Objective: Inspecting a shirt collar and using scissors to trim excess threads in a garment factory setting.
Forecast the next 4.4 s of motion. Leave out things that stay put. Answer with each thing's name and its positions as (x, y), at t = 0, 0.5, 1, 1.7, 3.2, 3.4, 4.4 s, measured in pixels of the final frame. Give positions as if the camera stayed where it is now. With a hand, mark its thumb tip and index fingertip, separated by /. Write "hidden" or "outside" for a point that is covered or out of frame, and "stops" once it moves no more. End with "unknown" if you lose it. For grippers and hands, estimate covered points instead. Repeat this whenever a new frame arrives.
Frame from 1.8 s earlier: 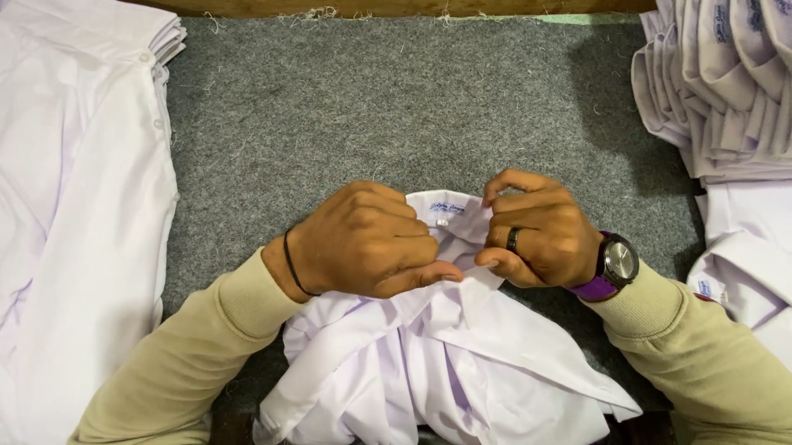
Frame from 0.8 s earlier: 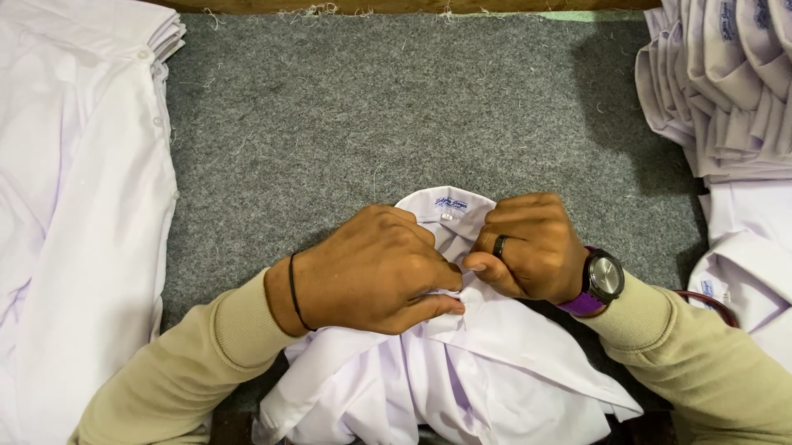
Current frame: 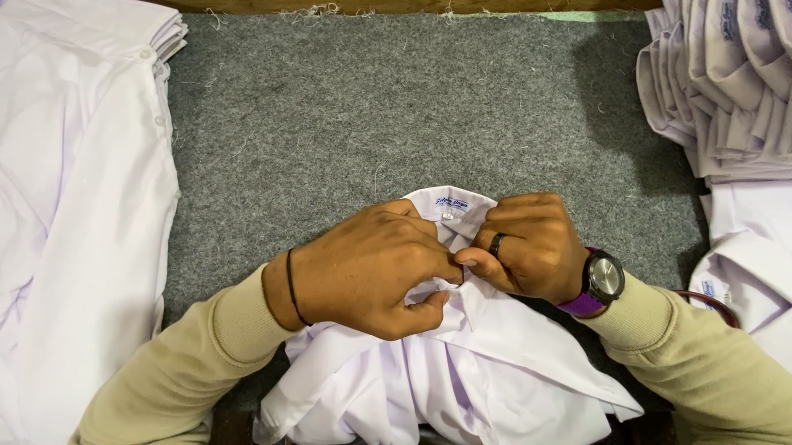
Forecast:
left hand: (441, 304)/(442, 291) (426, 230)/(422, 219) (369, 145)/(376, 131) (414, 184)/(437, 183) (406, 194)/(415, 180) (411, 178)/(416, 175) (416, 230)/(408, 242)
right hand: (462, 258)/(492, 257) (493, 219)/(482, 228) (481, 162)/(478, 150) (476, 166)/(469, 160) (471, 174)/(465, 170) (474, 166)/(466, 164) (464, 243)/(466, 239)

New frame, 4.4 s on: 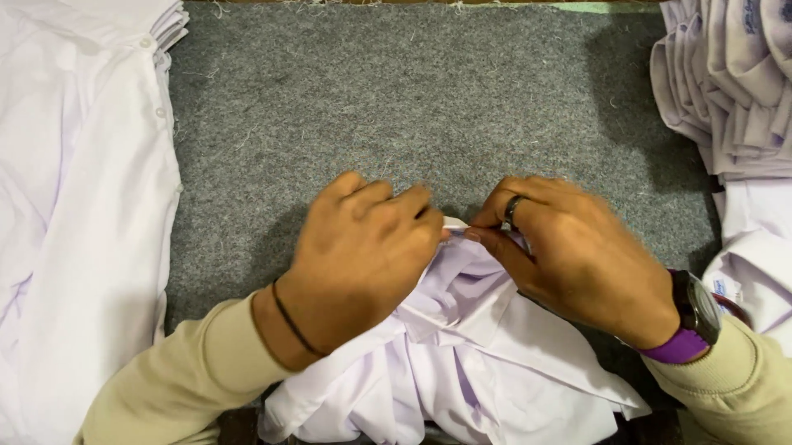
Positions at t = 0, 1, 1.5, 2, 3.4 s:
left hand: (426, 227)/(417, 239) (407, 212)/(420, 205) (432, 191)/(449, 166) (440, 220)/(450, 210) (412, 244)/(440, 246)
right hand: (475, 240)/(477, 236) (497, 183)/(491, 184) (492, 164)/(481, 162) (482, 178)/(467, 189) (476, 245)/(460, 237)

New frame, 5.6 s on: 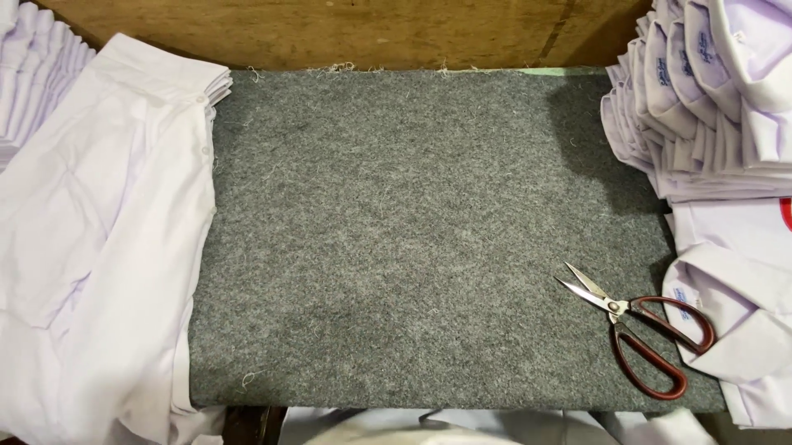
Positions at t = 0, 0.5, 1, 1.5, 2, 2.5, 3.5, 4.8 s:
white short-sleeved shirt with badge: hidden (454, 409) (436, 282) (424, 254) (424, 246) (421, 244) (424, 243) (425, 238)

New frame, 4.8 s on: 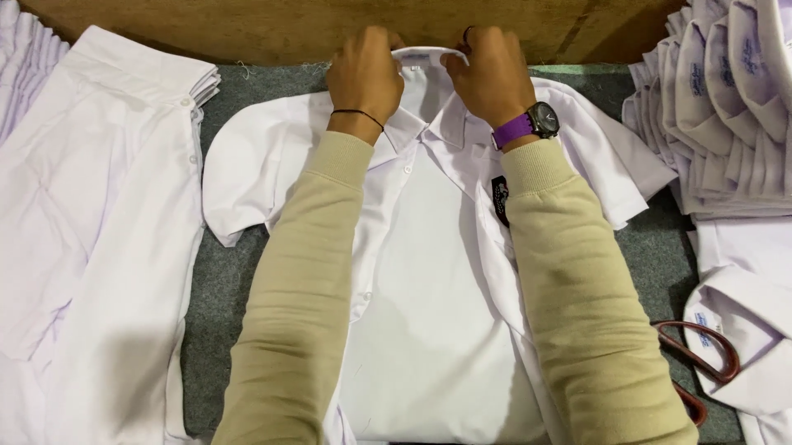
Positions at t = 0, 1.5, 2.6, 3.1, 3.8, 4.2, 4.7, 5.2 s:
white short-sleeved shirt with badge: (431, 247) (426, 250) (424, 262) (415, 276) (449, 289) (432, 280) (445, 277) (445, 294)
left hand: (390, 69)/(402, 55) (334, 75)/(331, 85) outside/(274, 372) (234, 438)/(233, 423) outside outside outside outside
right hand: (447, 57)/(465, 65) (528, 76)/(521, 80) (560, 419)/(577, 355) (639, 396)/(634, 366) (789, 420)/(768, 399) outside/(661, 444) outside (467, 189)/(454, 175)

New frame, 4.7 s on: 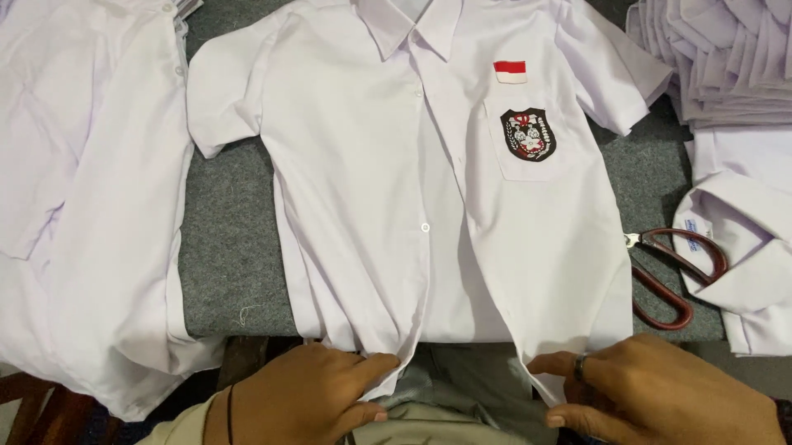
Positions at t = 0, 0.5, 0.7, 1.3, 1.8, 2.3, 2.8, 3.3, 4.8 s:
white short-sleeved shirt with badge: (439, 192) (438, 202) (433, 204) (443, 201) (436, 198) (432, 183) (432, 179) (432, 171) (433, 168)
left hand: (385, 414)/(396, 365) (392, 414)/(366, 391) (373, 409)/(352, 402) (416, 429)/(432, 419) (313, 162)/(312, 145) (306, 11)/(296, 3) (366, 15)/(366, 17) (428, 95)/(415, 79) (433, 61)/(415, 31)
right hand: (552, 411)/(542, 373) (462, 92)/(449, 82) (419, 163)/(405, 106) (434, 133)/(437, 136) (490, 36)/(489, 33) outside outside outside outside

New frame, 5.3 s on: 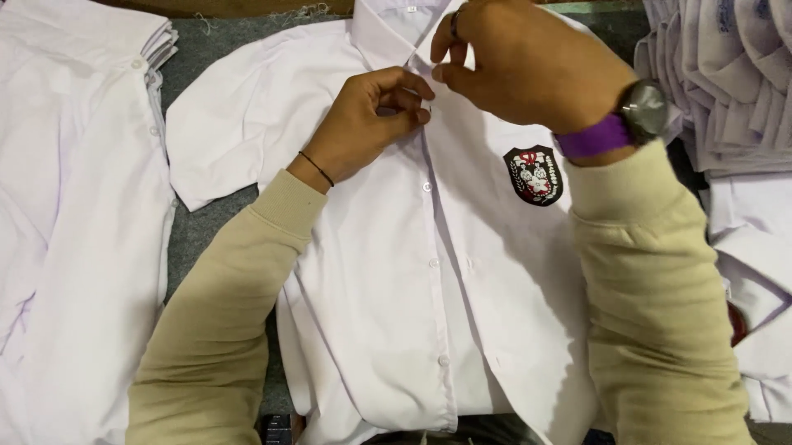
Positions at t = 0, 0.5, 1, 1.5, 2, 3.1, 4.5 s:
red-handled scissors: (736, 324) (736, 324) (692, 351) (700, 352) (718, 367) hidden (495, 115)
left hand: (423, 118)/(431, 101) (430, 116)/(434, 118) (425, 112)/(431, 113) (425, 115)/(431, 116) (425, 115)/(431, 118) (417, 102)/(422, 105) (403, 104)/(413, 103)
right hand: (447, 69)/(437, 66) (675, 324)/(676, 279) (674, 360)/(680, 297) (680, 366)/(680, 301) (678, 374)/(698, 315) unknown

